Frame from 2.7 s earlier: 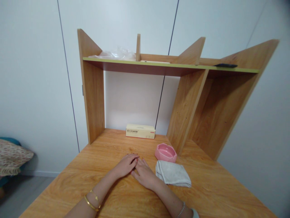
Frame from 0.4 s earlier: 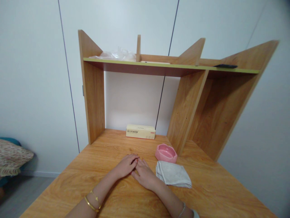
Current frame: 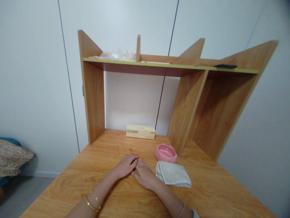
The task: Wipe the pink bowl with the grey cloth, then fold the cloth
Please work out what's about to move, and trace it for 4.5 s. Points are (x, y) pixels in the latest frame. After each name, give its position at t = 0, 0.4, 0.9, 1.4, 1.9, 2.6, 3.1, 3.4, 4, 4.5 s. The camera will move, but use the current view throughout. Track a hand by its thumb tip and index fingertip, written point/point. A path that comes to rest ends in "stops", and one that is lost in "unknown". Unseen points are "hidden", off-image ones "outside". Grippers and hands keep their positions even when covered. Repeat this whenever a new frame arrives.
pink bowl: (166, 154) (166, 154) (166, 154) (166, 154) (166, 154) (166, 154) (166, 154) (164, 154) (122, 147) (118, 145)
left hand: (137, 161)/(140, 158) (137, 161)/(140, 158) (137, 161)/(140, 158) (137, 161)/(140, 158) (137, 161)/(140, 158) (139, 159)/(142, 157) (150, 183)/(160, 178) (157, 191)/(164, 187) (156, 204)/(165, 178) (152, 194)/(161, 183)
right hand: (131, 173)/(130, 160) (131, 173)/(130, 159) (131, 173)/(130, 159) (130, 173)/(130, 159) (131, 173)/(130, 159) (136, 167)/(132, 165) (174, 149)/(175, 151) (172, 153)/(171, 158) (126, 145)/(127, 144) (127, 140)/(130, 138)

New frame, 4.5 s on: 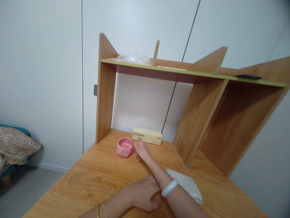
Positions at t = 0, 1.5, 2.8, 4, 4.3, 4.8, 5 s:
grey cloth: (184, 184) (135, 170) (122, 163) stops
left hand: (160, 205)/(171, 194) (123, 166)/(123, 167) (153, 178)/(157, 169) stops
right hand: (134, 143)/(137, 141) (156, 174)/(159, 180) (156, 170)/(151, 162) stops

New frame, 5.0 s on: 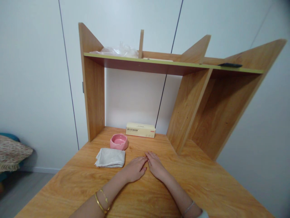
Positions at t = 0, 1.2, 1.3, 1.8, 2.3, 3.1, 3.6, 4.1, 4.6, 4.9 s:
pink bowl: (119, 142) (119, 142) (119, 142) (119, 142) (119, 142) (118, 143) (119, 143) (135, 149) (137, 154) (137, 154)
grey cloth: (111, 157) (111, 157) (111, 157) (111, 157) (111, 157) (150, 159) (153, 156) (175, 138) (166, 157) (144, 148)
left hand: (146, 170)/(150, 160) (146, 170)/(149, 160) (146, 170)/(149, 160) (146, 169)/(150, 161) (122, 140)/(124, 140) (113, 138)/(112, 144) (116, 140)/(113, 140) (131, 147)/(132, 147) (133, 148)/(132, 147) (136, 147)/(134, 143)
right hand: (149, 162)/(145, 154) (149, 161)/(145, 154) (149, 162)/(145, 154) (149, 160)/(145, 154) (130, 157)/(127, 155) (158, 154)/(153, 155) (158, 152)/(157, 153) (182, 125)/(181, 126) (148, 145)/(146, 144) (146, 147)/(148, 148)

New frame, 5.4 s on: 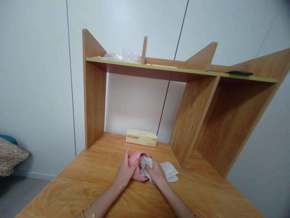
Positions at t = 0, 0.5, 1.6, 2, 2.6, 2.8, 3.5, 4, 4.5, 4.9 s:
pink bowl: (139, 167) (141, 161) (143, 157) (142, 161) (142, 163) (143, 158) (143, 160) (144, 161) (144, 157) (143, 161)
grey cloth: (148, 162) (151, 164) (154, 165) (155, 166) stops
left hand: (138, 159)/(130, 146) (142, 170)/(135, 150) (144, 171)/(135, 150) (142, 172)/(137, 149) (140, 170)/(138, 150) (142, 167)/(135, 148) (143, 173)/(138, 150) (144, 172)/(137, 149) (144, 173)/(137, 151) (141, 175)/(138, 151)

